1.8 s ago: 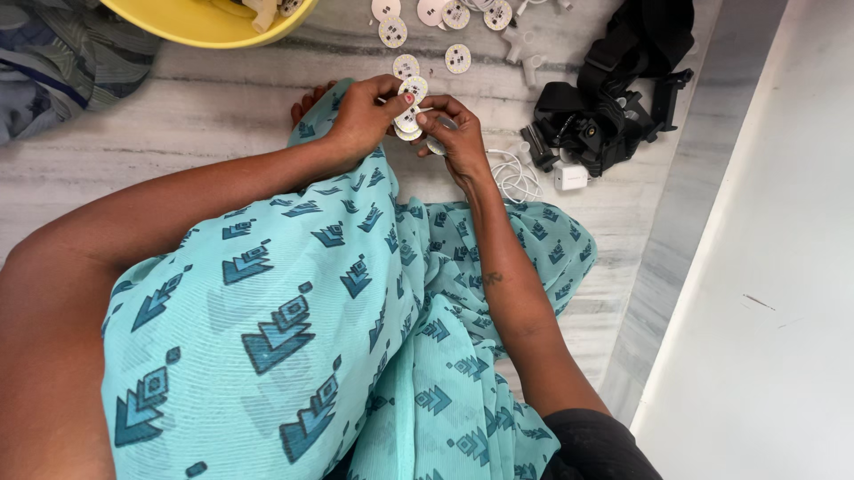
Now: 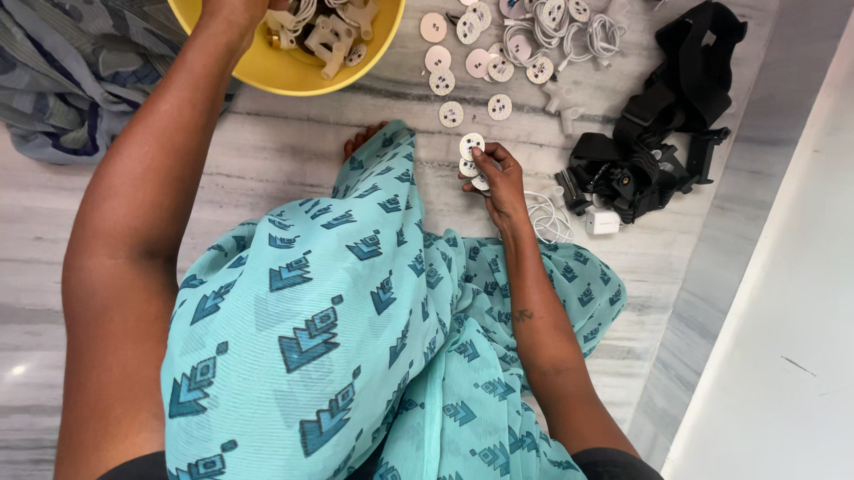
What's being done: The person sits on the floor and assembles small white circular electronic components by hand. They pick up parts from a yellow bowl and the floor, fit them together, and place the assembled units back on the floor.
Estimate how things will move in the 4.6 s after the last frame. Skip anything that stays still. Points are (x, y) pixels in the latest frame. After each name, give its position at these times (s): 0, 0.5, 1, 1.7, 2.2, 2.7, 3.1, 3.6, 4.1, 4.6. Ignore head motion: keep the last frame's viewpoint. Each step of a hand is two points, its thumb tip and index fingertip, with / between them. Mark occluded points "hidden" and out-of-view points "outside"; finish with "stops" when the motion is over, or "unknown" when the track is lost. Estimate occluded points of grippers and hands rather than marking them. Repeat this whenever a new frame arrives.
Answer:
white circuit disc: (471, 145) (472, 148) (474, 145) (459, 99) hidden hidden hidden hidden hidden hidden
white circuit disc: (470, 165) (470, 168) (472, 168) (465, 162) (464, 165) (459, 155) (457, 153) (453, 154) stops
right hand: (476, 150)/(473, 152) (476, 153)/(474, 155) (475, 153)/(473, 156) (471, 150)/(463, 147) (469, 151)/(462, 150) (464, 163)/(466, 136) (465, 158)/(467, 144) (466, 157)/(463, 146) stops

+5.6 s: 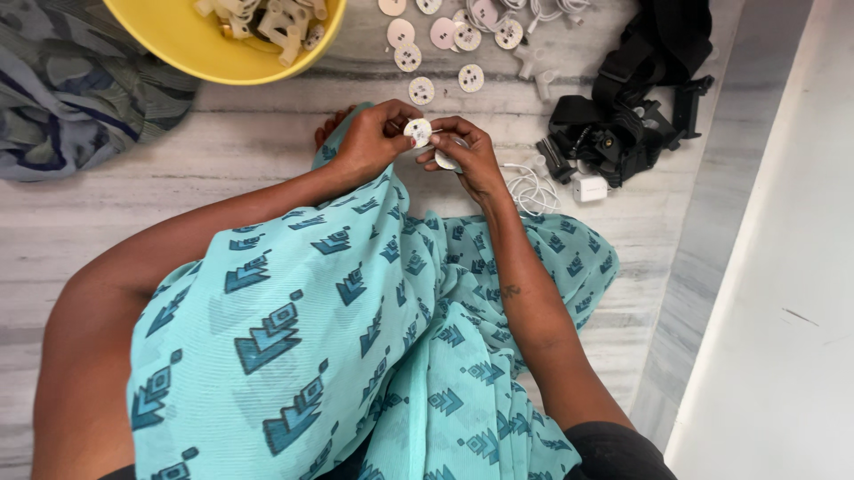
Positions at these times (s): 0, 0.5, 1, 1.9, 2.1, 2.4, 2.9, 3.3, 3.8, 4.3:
right hand: (435, 138)/(430, 126) (435, 143)/(435, 108) (434, 148)/(430, 115) (428, 141)/(424, 132) (428, 142)/(424, 133) (432, 139)/(425, 135) (433, 136)/(426, 138) (433, 136)/(426, 138) (433, 137)/(425, 133) (424, 138)/(431, 128)

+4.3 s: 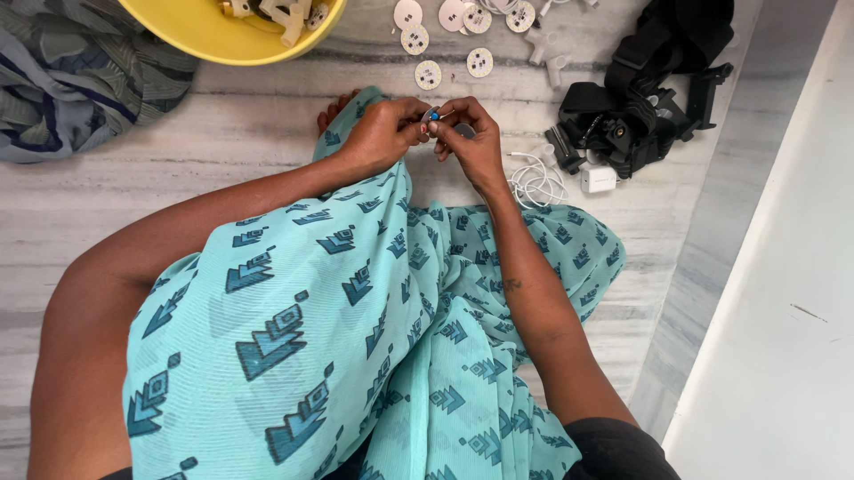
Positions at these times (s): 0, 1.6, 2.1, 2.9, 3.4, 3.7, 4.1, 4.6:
stack of white circuit discs: (462, 133) (465, 130) (462, 144) (470, 156) (473, 170) (471, 167) (466, 161) (466, 161)
white circuit disc: (431, 117) (410, 58) hidden hidden hidden hidden hidden hidden
white circuit disc: hidden hidden (461, 121) (449, 122) (433, 117) (424, 125) (421, 118) (420, 116)
white circuit disc: hidden hidden hidden hidden (470, 152) (454, 136) (450, 138) (447, 140)
left hand: (427, 130)/(430, 118) (395, 59)/(403, 53) unknown
right hand: (434, 126)/(441, 115) (460, 131)/(463, 94) (457, 132)/(460, 95) (456, 125)/(453, 124) (468, 162)/(469, 119) (464, 144)/(459, 125) (455, 137)/(456, 135) (454, 145)/(458, 112)

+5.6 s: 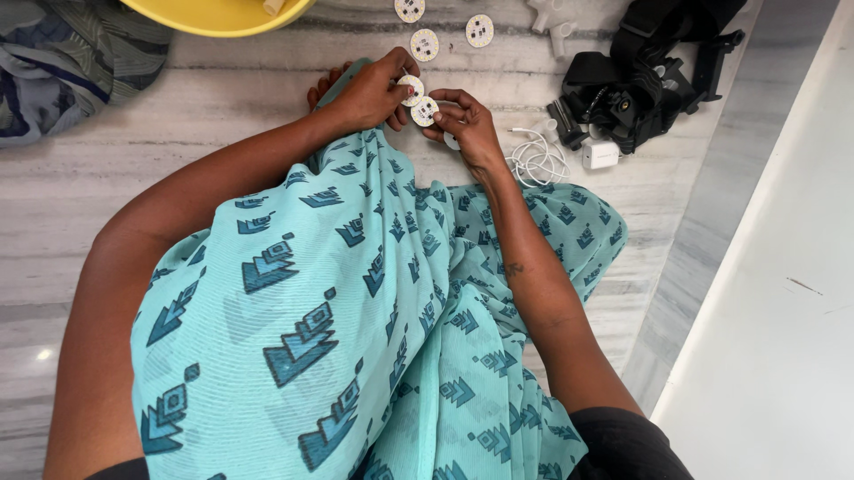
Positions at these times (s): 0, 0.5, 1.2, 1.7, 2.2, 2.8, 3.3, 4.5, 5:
stack of white circuit discs: (452, 140) (450, 140) (452, 140) (451, 138) (436, 137) (440, 133) hidden (495, 51) (479, 139)
white circuit disc: (410, 91) (412, 94) (413, 91) (411, 86) (397, 87) (393, 83) (397, 80) (401, 83) (396, 76)
white circuit disc: (424, 111) (422, 111) (422, 108) (422, 107) (406, 106) (407, 99) (410, 86) stops
white circuit disc: outside outside outside outside outside outside outside outside (471, 107)
right hand: (436, 114)/(433, 97) (433, 115)/(430, 94) (434, 112)/(431, 97) (435, 113)/(432, 95) (419, 111)/(415, 92) (430, 109)/(424, 83) (477, 66)/(481, 56) outside/(483, 1) (481, 110)/(486, 90)

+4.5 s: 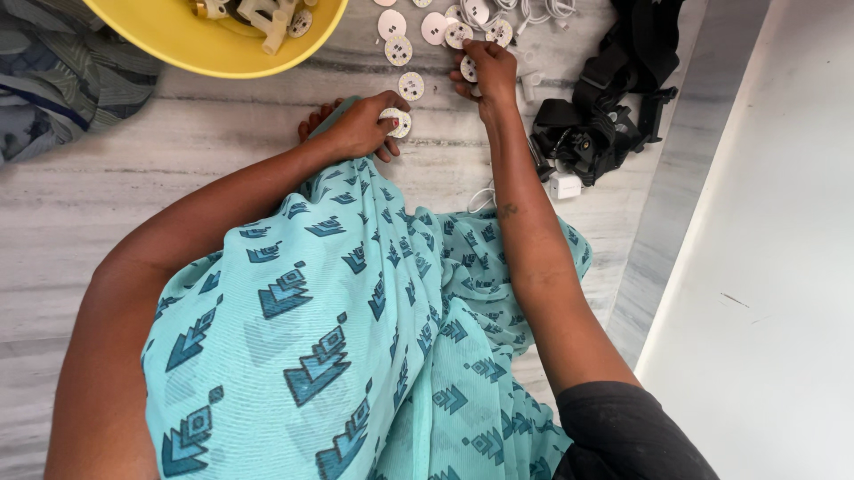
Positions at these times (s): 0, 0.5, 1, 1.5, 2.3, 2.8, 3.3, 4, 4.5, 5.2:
stack of white circuit discs: (476, 91) (466, 173) (432, 167) (429, 166) (430, 165) (429, 161) (434, 161) (446, 162) (446, 163) (435, 162)
white circuit disc: (391, 120) (387, 114) (399, 118) (406, 120) (404, 54) hidden hidden hidden hidden hidden
white circuit disc: (458, 35) (459, 146) (432, 159) (417, 135) (416, 135) (415, 133) (420, 134) (434, 133) (437, 141) (420, 134)
white circuit disc: (411, 85) (411, 85) (411, 85) (411, 85) (411, 85) (411, 85) (411, 85) (410, 94) (406, 123) (417, 133)
left hand: (399, 122)/(408, 113) (394, 117)/(399, 109) (403, 118)/(404, 117) (407, 120)/(409, 119) (405, 52)/(401, 48) unknown
right hand: (470, 40)/(465, 47) (468, 147)/(472, 129) (422, 151)/(422, 144) (423, 142)/(419, 144) (425, 141)/(423, 142) (422, 138)/(421, 139) (431, 135)/(427, 137) (445, 137)/(442, 137) (444, 140)/(440, 123) (426, 141)/(424, 138)

